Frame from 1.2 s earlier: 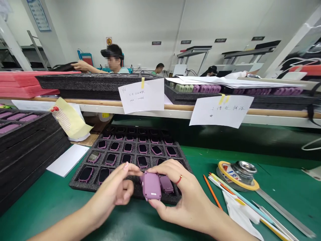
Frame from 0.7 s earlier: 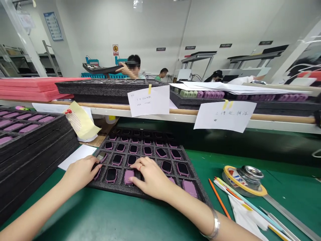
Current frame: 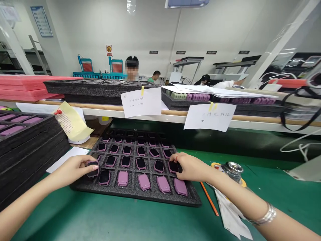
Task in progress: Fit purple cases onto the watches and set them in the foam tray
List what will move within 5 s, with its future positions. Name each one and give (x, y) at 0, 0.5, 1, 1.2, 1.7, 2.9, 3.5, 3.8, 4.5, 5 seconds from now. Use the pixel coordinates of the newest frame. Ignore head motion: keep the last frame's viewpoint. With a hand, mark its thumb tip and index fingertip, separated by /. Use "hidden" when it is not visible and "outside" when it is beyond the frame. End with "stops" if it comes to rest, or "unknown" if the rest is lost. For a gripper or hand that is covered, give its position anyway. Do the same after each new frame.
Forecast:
purple smartwatch: (92, 169) (106, 177) (130, 153) (138, 158) (148, 169) (161, 176) (164, 177) (164, 178) (158, 185) (162, 184)
purple smartwatch: (104, 177) (108, 180) (126, 162) (134, 165) (139, 172) (147, 183) (150, 185) (149, 186) (144, 193) (148, 195)
purple smartwatch: (174, 167) (161, 164) (162, 164) (162, 161) (160, 171) (172, 181) (176, 182) (176, 183) (171, 187) (173, 185)
purple smartwatch: (159, 166) (159, 168) (159, 168) (159, 165) (153, 172) (164, 182) (167, 183) (167, 184) (162, 188) (165, 187)
left hand: (99, 167)/(97, 168) (110, 180)/(110, 176) (133, 145)/(137, 147) (139, 148)/(142, 150) (157, 162)/(158, 167) (177, 207)/(161, 168) (178, 215)/(164, 173) (177, 214)/(163, 172) (173, 204)/(167, 176) (171, 203)/(171, 179)
right hand: (172, 170)/(170, 163) (158, 166)/(158, 159) (155, 165)/(157, 159) (156, 165)/(156, 155) (148, 184)/(143, 155) (148, 201)/(154, 148) (151, 206)/(158, 148) (150, 204)/(157, 149) (168, 210)/(164, 147) (153, 209)/(146, 151)

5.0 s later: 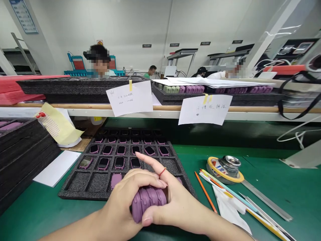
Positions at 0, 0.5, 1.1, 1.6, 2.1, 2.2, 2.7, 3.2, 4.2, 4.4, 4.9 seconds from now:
purple smartwatch: (145, 201) (148, 191) (151, 194) (147, 191) (143, 194) (142, 197) (142, 201) (144, 201) (135, 187) (133, 187) (133, 191)
purple smartwatch: (137, 206) (139, 190) (142, 191) (138, 191) (135, 194) (134, 195) (133, 203) (135, 204) (129, 187) (127, 187) (127, 190)
purple smartwatch: (161, 197) (166, 195) (169, 197) (165, 199) (161, 200) (159, 200) (160, 199) (162, 200) (148, 182) (147, 182) (147, 187)
purple smartwatch: (153, 197) (156, 193) (160, 195) (156, 194) (152, 195) (151, 198) (150, 199) (153, 199) (141, 185) (139, 186) (137, 190)
left hand: (163, 213)/(162, 187) (168, 224)/(148, 158) (153, 189)/(160, 170) (159, 192)/(157, 174) (166, 207)/(159, 175) (169, 215)/(158, 177) (160, 211)/(157, 183) (159, 205)/(159, 182) (143, 170)/(152, 176) (142, 171)/(146, 178) (138, 174)/(151, 186)
right hand: (140, 225)/(136, 154) (140, 208)/(153, 146) (144, 206)/(155, 147) (145, 203)/(150, 151) (141, 208)/(148, 157) (142, 210)/(145, 162) (171, 166)/(155, 140) (154, 198)/(136, 157) (150, 195)/(154, 189) (149, 191)/(153, 193) (148, 202)/(154, 194)

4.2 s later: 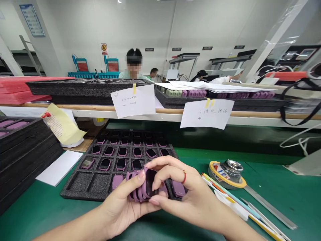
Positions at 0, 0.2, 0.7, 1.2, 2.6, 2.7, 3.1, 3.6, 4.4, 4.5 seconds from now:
purple smartwatch: (138, 187) (136, 188) (136, 191) (133, 197) (134, 192) (136, 188) (133, 181) (133, 187) (133, 191) (132, 192)
purple smartwatch: (131, 187) (130, 187) (130, 190) (128, 195) (129, 190) (130, 187) (129, 183) (130, 188) (129, 192) (128, 192)
purple smartwatch: (150, 183) (150, 183) (150, 188) (150, 197) (148, 190) (152, 180) (157, 165) stops
purple smartwatch: (143, 185) (142, 187) (141, 191) (139, 198) (138, 192) (141, 187) (139, 176) (145, 184) (144, 189) (144, 190)
clear screen film: hidden hidden (150, 190) (168, 150) hidden hidden hidden hidden hidden hidden
clear screen film: hidden hidden hidden hidden hidden hidden hidden (145, 186) (153, 154) (157, 165)
left hand: (146, 171)/(154, 177) (144, 172)/(149, 180) (142, 175)/(154, 188) (138, 182)/(159, 181) (139, 174)/(157, 184) (142, 169)/(149, 172) (137, 164)/(143, 165) (142, 164)/(150, 180) (142, 165)/(153, 181) (142, 167)/(153, 181)
right hand: (152, 196)/(157, 190) (152, 191)/(156, 194) (151, 203)/(157, 194) (181, 162)/(184, 158) (150, 199)/(145, 173) (154, 185)/(149, 161) (156, 167)/(153, 160) (143, 201)/(147, 183) (164, 162)/(165, 160) (163, 167)/(163, 166)

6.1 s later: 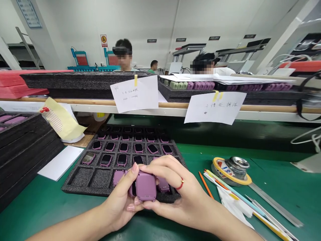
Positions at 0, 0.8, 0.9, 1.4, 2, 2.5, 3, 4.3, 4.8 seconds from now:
purple smartwatch: (135, 187) (142, 177) (143, 179) (144, 182) (145, 184) (143, 185) (147, 190) (112, 181) (99, 179)
purple smartwatch: (131, 189) (133, 184) (133, 184) (133, 190) (133, 191) (132, 190) hidden (99, 149) (130, 168)
purple smartwatch: (146, 186) (174, 164) stops
clear screen film: hidden hidden hidden (144, 183) (159, 143) (142, 186) hidden hidden hidden
left hand: (140, 163)/(152, 180) (140, 159)/(151, 169) (140, 159)/(152, 171) (142, 160)/(151, 182) (141, 160)/(156, 175) (142, 162)/(153, 178) (145, 167)/(151, 180) (95, 133)/(103, 140) (135, 149)/(140, 162)
right hand: (145, 199)/(142, 169) (171, 159)/(166, 154) (165, 160)/(161, 155) (147, 187)/(151, 190) (168, 156)/(170, 149) (163, 207)/(141, 202) (137, 205)/(139, 169) (107, 173)/(106, 174) unknown

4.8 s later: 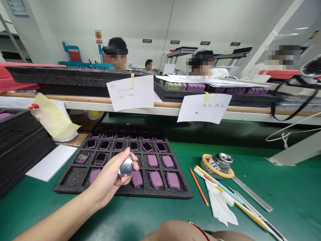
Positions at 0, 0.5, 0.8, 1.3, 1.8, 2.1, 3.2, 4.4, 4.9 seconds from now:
purple smartwatch: (126, 165) (136, 174) (134, 174) (135, 176) (133, 178) (133, 177) (133, 173) (74, 177) (74, 177)
purple smartwatch: (82, 157) (82, 157) (82, 157) (82, 157) (82, 157) (82, 157) (82, 157) (95, 152) (105, 155)
purple smartwatch: (117, 158) (117, 158) (117, 158) (117, 158) (117, 158) (117, 158) (117, 158) (117, 158) (143, 165)
purple smartwatch: (134, 158) (134, 158) (134, 158) (134, 158) (134, 158) (134, 158) hidden hidden (141, 171)
clear screen film: hidden hidden (134, 174) (151, 145) (138, 174) (133, 177) hidden hidden hidden
left hand: (131, 146)/(135, 159) (136, 153)/(149, 168) (133, 151)/(143, 164) (131, 151)/(148, 169) (131, 152)/(144, 172) (131, 152)/(143, 170) (132, 156)/(137, 166) (97, 151)/(95, 148) (112, 154)/(109, 154)

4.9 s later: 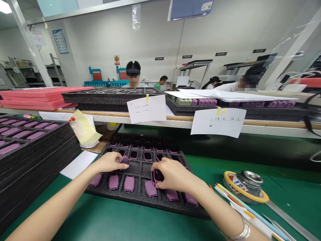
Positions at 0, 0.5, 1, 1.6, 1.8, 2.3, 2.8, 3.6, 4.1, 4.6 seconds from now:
purple smartwatch: (123, 161) (145, 158) (154, 170) (160, 168) (161, 169) (161, 169) (162, 170) (158, 171) (159, 178) (161, 169)
purple smartwatch: (122, 166) (141, 165) (147, 174) (152, 176) (153, 177) (153, 178) (153, 179) (149, 178) (149, 186) (154, 178)
purple smartwatch: (158, 175) (165, 169) (163, 175) (173, 178) (173, 179) (173, 180) (174, 183) (169, 179) (170, 183) (172, 177)
purple smartwatch: (155, 179) (161, 173) (156, 176) (166, 179) (166, 180) (167, 181) (167, 184) (162, 180) (163, 185) (165, 178)
left hand: (129, 160)/(126, 161) (147, 152)/(150, 153) (156, 155)/(161, 167) (175, 189)/(168, 168) (178, 204)/(169, 170) (178, 206)/(173, 175) (166, 183)/(171, 173) (175, 199)/(167, 168) (168, 196)/(169, 172) (166, 196)/(162, 155)
right hand: (157, 183)/(152, 170) (162, 177)/(155, 163) (156, 186)/(148, 155) (153, 193)/(155, 150) (160, 206)/(157, 150) (162, 206)/(157, 150) (154, 193)/(156, 151) (154, 211)/(157, 154) (173, 155)/(155, 147) (148, 196)/(156, 144)

